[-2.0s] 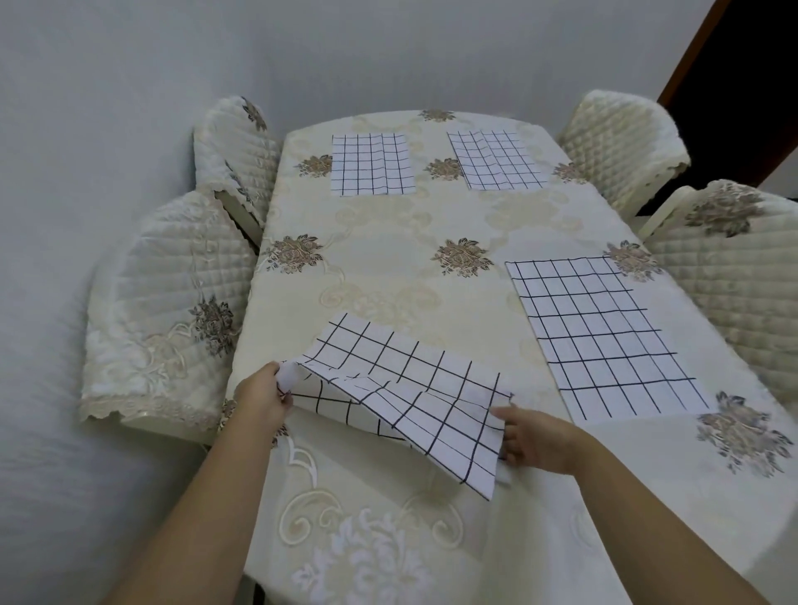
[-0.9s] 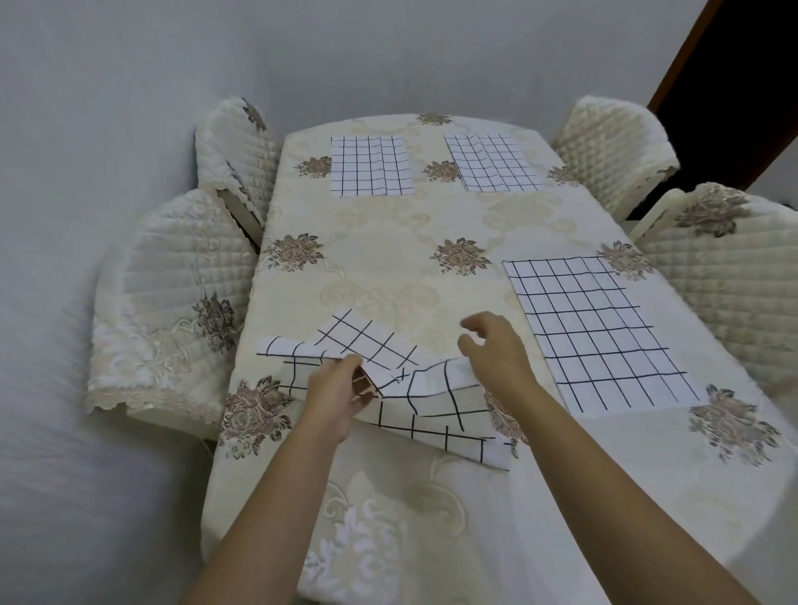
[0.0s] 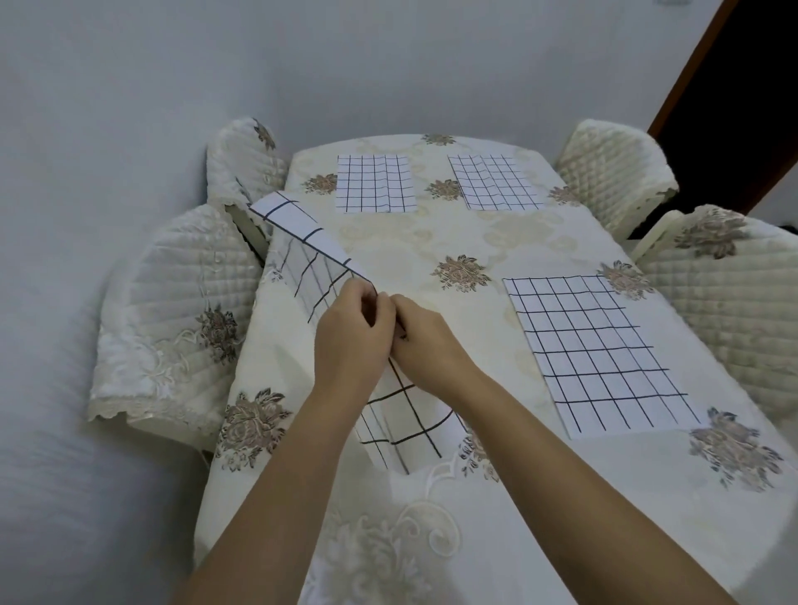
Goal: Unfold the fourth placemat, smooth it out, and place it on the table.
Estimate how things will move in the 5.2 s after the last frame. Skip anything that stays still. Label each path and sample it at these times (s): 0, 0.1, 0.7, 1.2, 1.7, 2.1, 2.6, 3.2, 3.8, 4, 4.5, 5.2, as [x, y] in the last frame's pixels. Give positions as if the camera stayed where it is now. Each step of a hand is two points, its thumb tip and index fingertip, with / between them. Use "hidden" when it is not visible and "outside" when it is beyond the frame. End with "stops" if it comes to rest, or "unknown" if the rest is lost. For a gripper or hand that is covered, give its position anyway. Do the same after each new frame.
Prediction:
white placemat with black grid: [355, 331] [359, 324] [412, 372] [402, 365] [393, 359] [395, 354] [392, 362] [395, 361] [392, 355] [393, 355] [391, 360] [389, 363]
left hand: [383, 286]/[378, 299] [389, 283]/[385, 288] [350, 393]/[346, 380] [353, 401]/[327, 401] [337, 411]/[335, 409] [338, 408]/[340, 417] [328, 419]/[322, 433] [343, 426]/[332, 433] [334, 424]/[320, 432] [334, 427]/[326, 433] [330, 426]/[326, 446] [329, 435]/[308, 420]
right hand: [385, 317]/[373, 323] [383, 306]/[370, 311] [461, 359]/[458, 368] [454, 388]/[452, 377] [444, 378]/[439, 375] [459, 388]/[465, 396] [453, 402]/[471, 405] [453, 412]/[465, 416] [454, 407]/[479, 411] [456, 408]/[477, 414] [454, 413]/[482, 417] [452, 411]/[475, 418]

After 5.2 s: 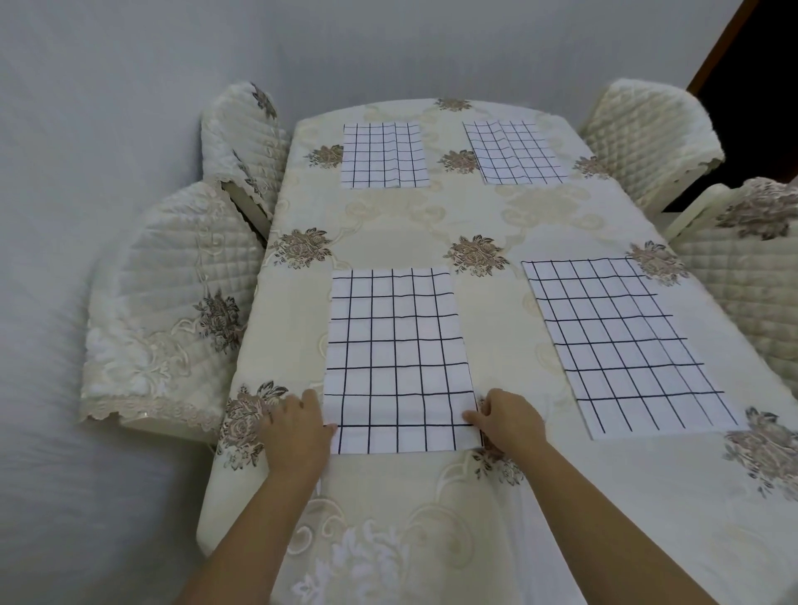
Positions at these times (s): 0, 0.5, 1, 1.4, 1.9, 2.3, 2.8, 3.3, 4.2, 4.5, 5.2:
left hand: [334, 432]/[312, 416] [335, 489]/[361, 424] [387, 418]/[387, 400] [366, 394]/[348, 368] [405, 412]/[405, 385] [357, 397]/[348, 375] [391, 365]/[388, 356] [360, 314]/[337, 297] [370, 291]/[356, 274] [329, 308]/[317, 290] [343, 409]/[301, 381]
right hand: [465, 408]/[489, 416] [414, 448]/[404, 404] [396, 416]/[398, 386] [457, 403]/[468, 365] [409, 411]/[404, 385] [468, 400]/[470, 373] [415, 358]/[415, 351] [451, 308]/[455, 285] [433, 287]/[443, 263] [449, 295]/[464, 271] [477, 405]/[476, 387]

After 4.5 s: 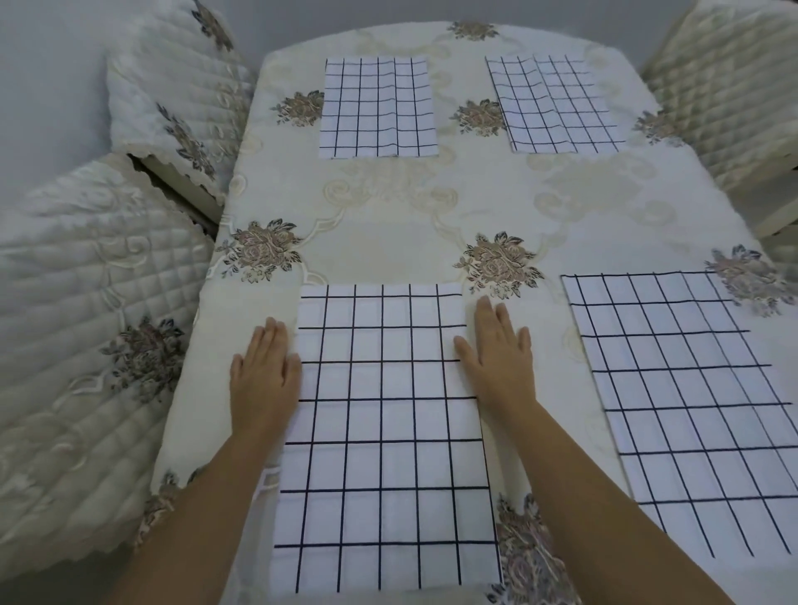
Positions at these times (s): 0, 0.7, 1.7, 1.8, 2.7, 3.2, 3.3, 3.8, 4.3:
left hand: [292, 351]/[279, 319] [298, 547]/[249, 467] outside/[281, 483] outside/[282, 479] outside/[303, 475] outside/[303, 473] outside/[302, 473] [337, 499]/[321, 472] [611, 521]/[606, 495]
right hand: [460, 335]/[483, 295] [497, 537]/[494, 478] [493, 526]/[493, 524] [492, 523]/[491, 525] [485, 524]/[505, 563] [484, 520]/[508, 558] [483, 521]/[506, 556] [523, 528]/[544, 563] [783, 510]/[785, 525]

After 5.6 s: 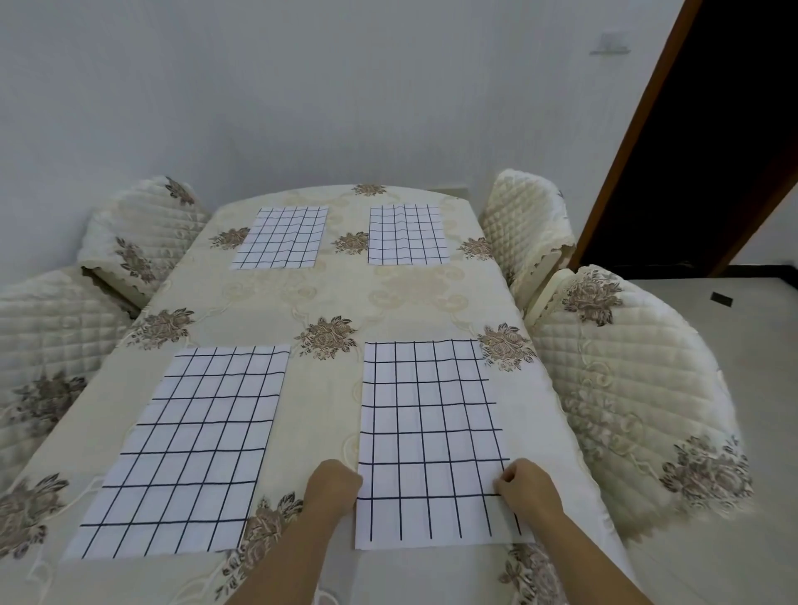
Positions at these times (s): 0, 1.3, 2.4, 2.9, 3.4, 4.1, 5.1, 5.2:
white placemat with black grid: [433, 432] [416, 432] stops
left hand: [353, 475]/[352, 481] [338, 473]/[332, 476] [372, 471]/[359, 436] [377, 428]/[361, 412] [378, 442]/[357, 411] [379, 445]/[359, 414] [373, 413]/[364, 397] [366, 419]/[355, 396]
right hand: [498, 480]/[506, 486] [487, 479]/[487, 482] [462, 460]/[466, 423] [435, 406]/[445, 409] [436, 420]/[449, 413] [444, 422]/[457, 405] [431, 414]/[438, 390] [444, 406]/[453, 389]

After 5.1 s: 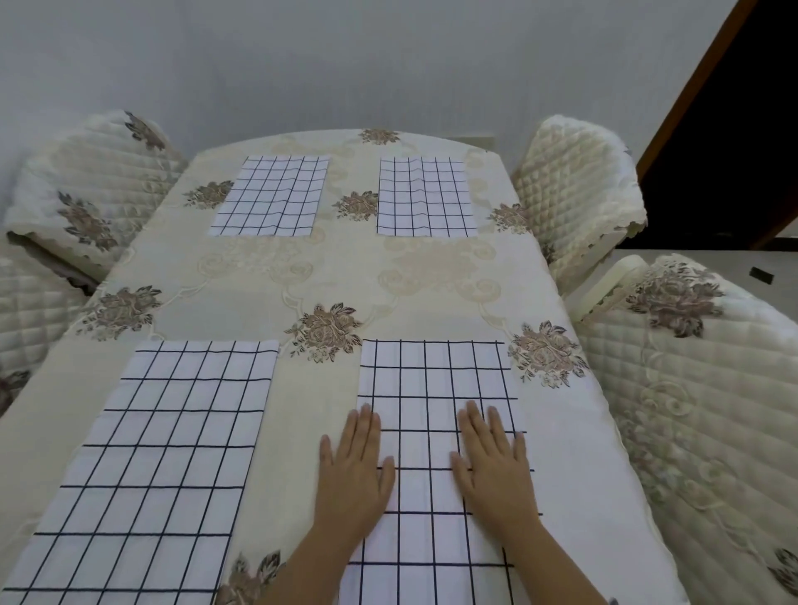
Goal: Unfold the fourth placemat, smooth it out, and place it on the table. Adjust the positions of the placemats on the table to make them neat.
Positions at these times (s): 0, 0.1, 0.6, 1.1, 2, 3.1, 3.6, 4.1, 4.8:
left hand: [383, 442]/[370, 414] [372, 446]/[359, 412] [407, 407]/[404, 388] [378, 372]/[366, 339] [359, 444]/[349, 425] outside/[303, 563] outside outside outside
right hand: [456, 445]/[465, 410] [473, 435]/[482, 407] [416, 400]/[415, 377] [467, 368]/[481, 337] [467, 431]/[469, 389] [524, 573]/[500, 552] outside outside outside

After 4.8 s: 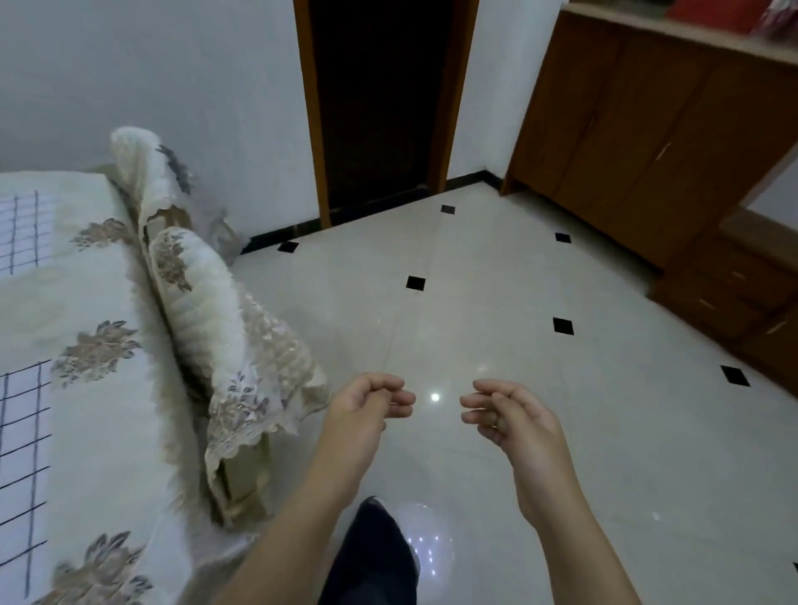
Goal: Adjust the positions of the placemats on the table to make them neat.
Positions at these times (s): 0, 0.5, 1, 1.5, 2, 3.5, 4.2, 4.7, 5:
white placemat with black grid: [22, 232] [22, 232] [22, 232] [22, 232] [22, 232] [22, 232] outside stops
left hand: [385, 392]/[406, 384] [403, 188]/[415, 178] [344, 128]/[353, 118] [261, 96]/[265, 86] [145, 72]/[147, 62] outside/[2, 194] outside outside outside
right hand: [491, 397]/[471, 387] [463, 185]/[449, 177] [394, 113]/[384, 107] [293, 74]/[284, 70] [164, 61]/[155, 57] outside outside outside outside

